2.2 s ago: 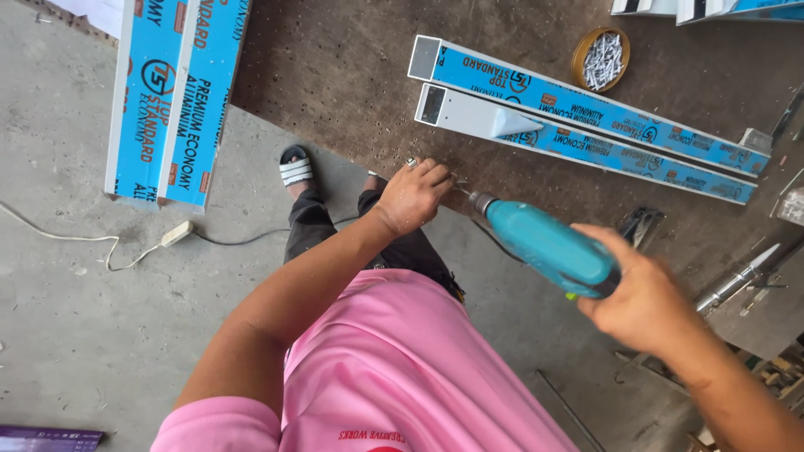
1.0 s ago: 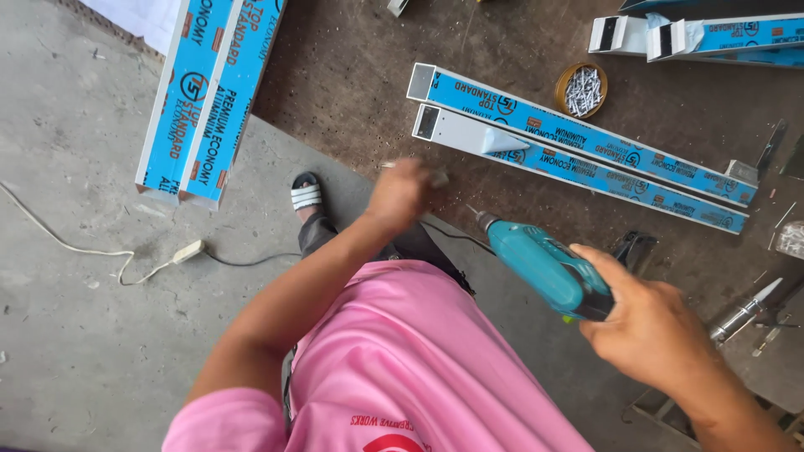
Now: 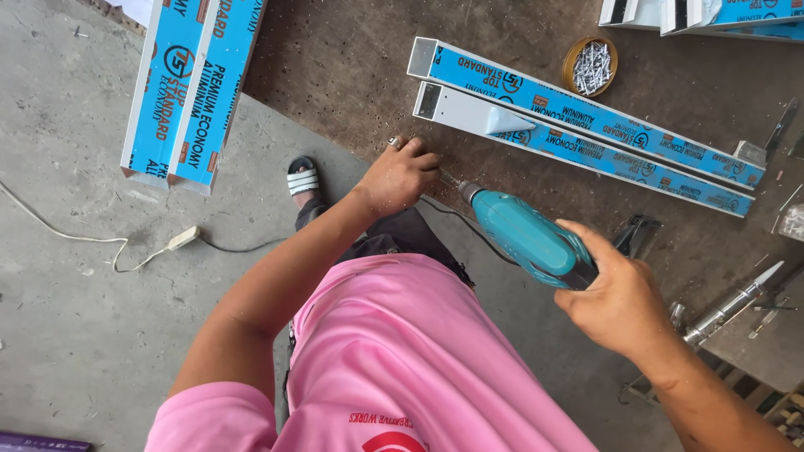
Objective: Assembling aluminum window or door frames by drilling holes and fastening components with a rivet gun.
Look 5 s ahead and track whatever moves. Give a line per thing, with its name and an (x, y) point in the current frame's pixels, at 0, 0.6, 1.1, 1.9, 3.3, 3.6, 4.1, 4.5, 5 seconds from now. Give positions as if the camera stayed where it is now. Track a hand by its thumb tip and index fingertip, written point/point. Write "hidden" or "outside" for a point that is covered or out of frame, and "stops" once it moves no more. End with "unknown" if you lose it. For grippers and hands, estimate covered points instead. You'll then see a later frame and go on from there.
teal electric drill: (528, 236) (520, 228) (523, 222) (516, 207) (633, 261) (600, 215) (596, 221) stops
rivet gun with green handles: (634, 237) (634, 237) (634, 237) (634, 237) (634, 237) (634, 237) (617, 259) (637, 241) (519, 183)
small aluminum bracket: hidden hidden hidden hidden (334, 167) (364, 129) (428, 97) stops
left hand: (430, 179)/(428, 181) (428, 178)/(424, 180) (428, 179)/(425, 180) (434, 183)/(433, 186) (327, 143)/(340, 158) (376, 146)/(372, 112) (419, 102)/(415, 107) (438, 110)/(425, 116) (442, 113)/(431, 96)
right hand: (569, 295)/(558, 227) (566, 289)/(552, 220) (569, 287)/(555, 217) (566, 274)/(550, 196) (559, 254)/(652, 260) (527, 207)/(593, 203) (601, 257)/(611, 267) (618, 258)/(609, 228) (498, 202)/(497, 200)

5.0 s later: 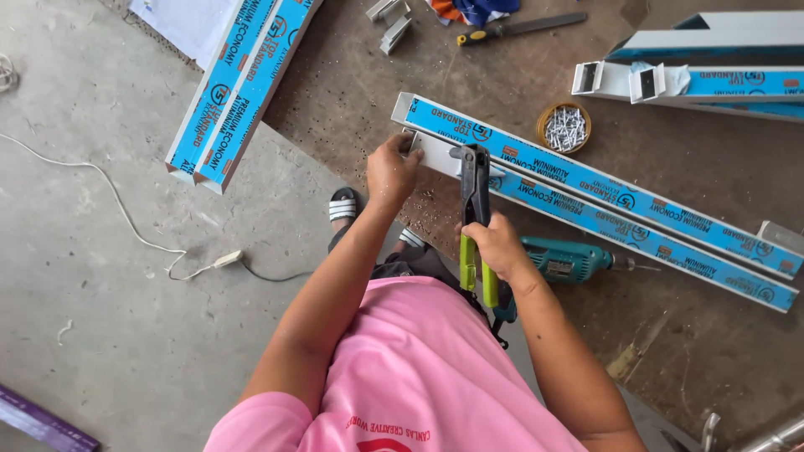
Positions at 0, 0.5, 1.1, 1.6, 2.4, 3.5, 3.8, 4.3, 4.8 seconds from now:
rivet gun with green handles: (476, 216) (463, 196) (460, 184) (468, 181) (472, 173) (486, 193) (505, 214) (568, 435) (635, 406)
left hand: (419, 152)/(411, 139) (423, 151)/(419, 136) (423, 151)/(421, 139) (424, 150)/(422, 143) (429, 149)/(420, 146) (430, 163)/(426, 161) (436, 161)/(425, 154) (565, 137)/(560, 140) (545, 119)/(545, 122)
right hand: (453, 231)/(458, 232) (450, 209)/(456, 208) (445, 195)/(466, 186) (447, 199)/(470, 184) (462, 193)/(486, 180) (457, 200)/(491, 182) (471, 213)/(499, 209) outside (611, 406)/(600, 415)

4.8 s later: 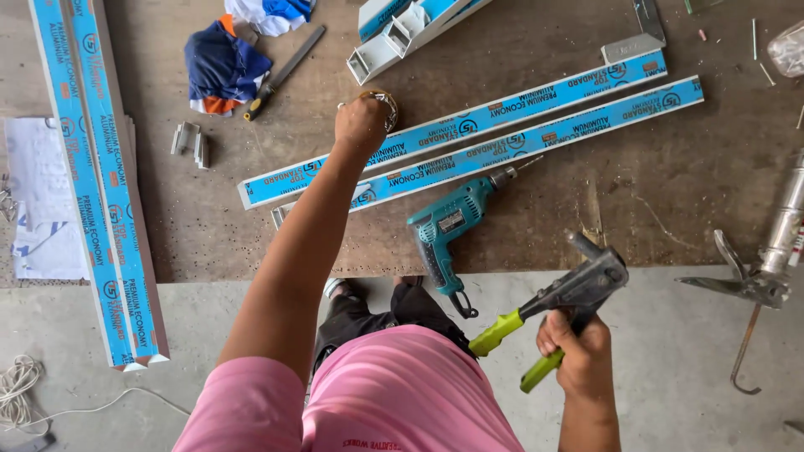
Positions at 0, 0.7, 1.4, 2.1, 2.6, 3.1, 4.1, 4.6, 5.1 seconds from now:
rivet gun with green handles: (563, 301) (409, 234) (338, 248) (240, 300) (284, 271) (264, 271) (254, 278) (266, 275) (254, 290)
small rivet: hidden (400, 144) (341, 160) (329, 185) hidden hidden hidden hidden hidden
left hand: (368, 119)/(372, 120) (405, 149)/(398, 125) (329, 157)/(326, 145) (312, 179)/(325, 171) (312, 223)/(294, 223) (313, 222)/(304, 223) stops
right hand: (552, 313)/(554, 327) (452, 223)/(445, 245) (409, 218)/(414, 234) (352, 268)/(343, 261) (351, 254)/(361, 252) (343, 245)/(357, 223) (340, 248)/(351, 219) (343, 244)/(356, 222) (330, 249)/(352, 235)

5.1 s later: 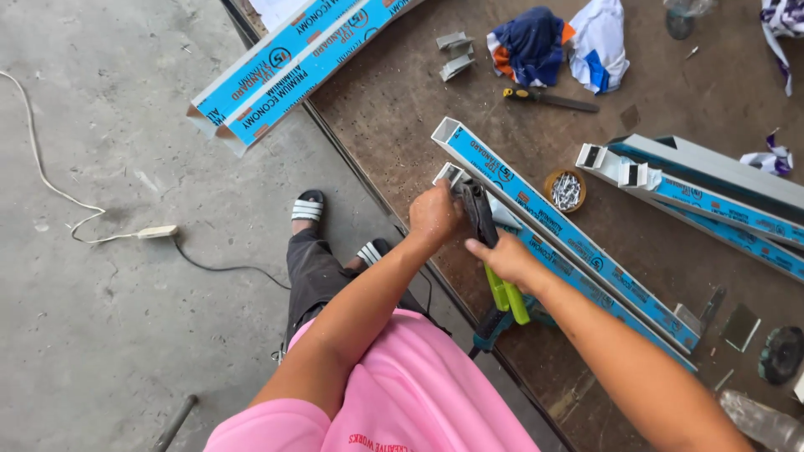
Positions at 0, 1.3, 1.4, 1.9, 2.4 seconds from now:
rivet gun with green handles: (490, 245) (613, 404) (635, 402) (656, 383) (656, 383)
aluminum profile with peeled blue film: (565, 270) (558, 278) (563, 282) (559, 287) (581, 266)
aluminum profile with blue film: (564, 234) (564, 234) (564, 243) (567, 252) (590, 221)
navy and orange cloth: (529, 48) (529, 48) (529, 48) (529, 39) (493, 270)
left hand: (459, 202)/(447, 196) (472, 226)/(497, 199) (479, 226)/(499, 204) (477, 232)/(494, 203) (522, 211)/(551, 184)
right hand: (465, 242)/(476, 246) (571, 388)/(582, 406) (589, 371)/(621, 391) (516, 51)/(549, 28) (502, 279)/(523, 277)

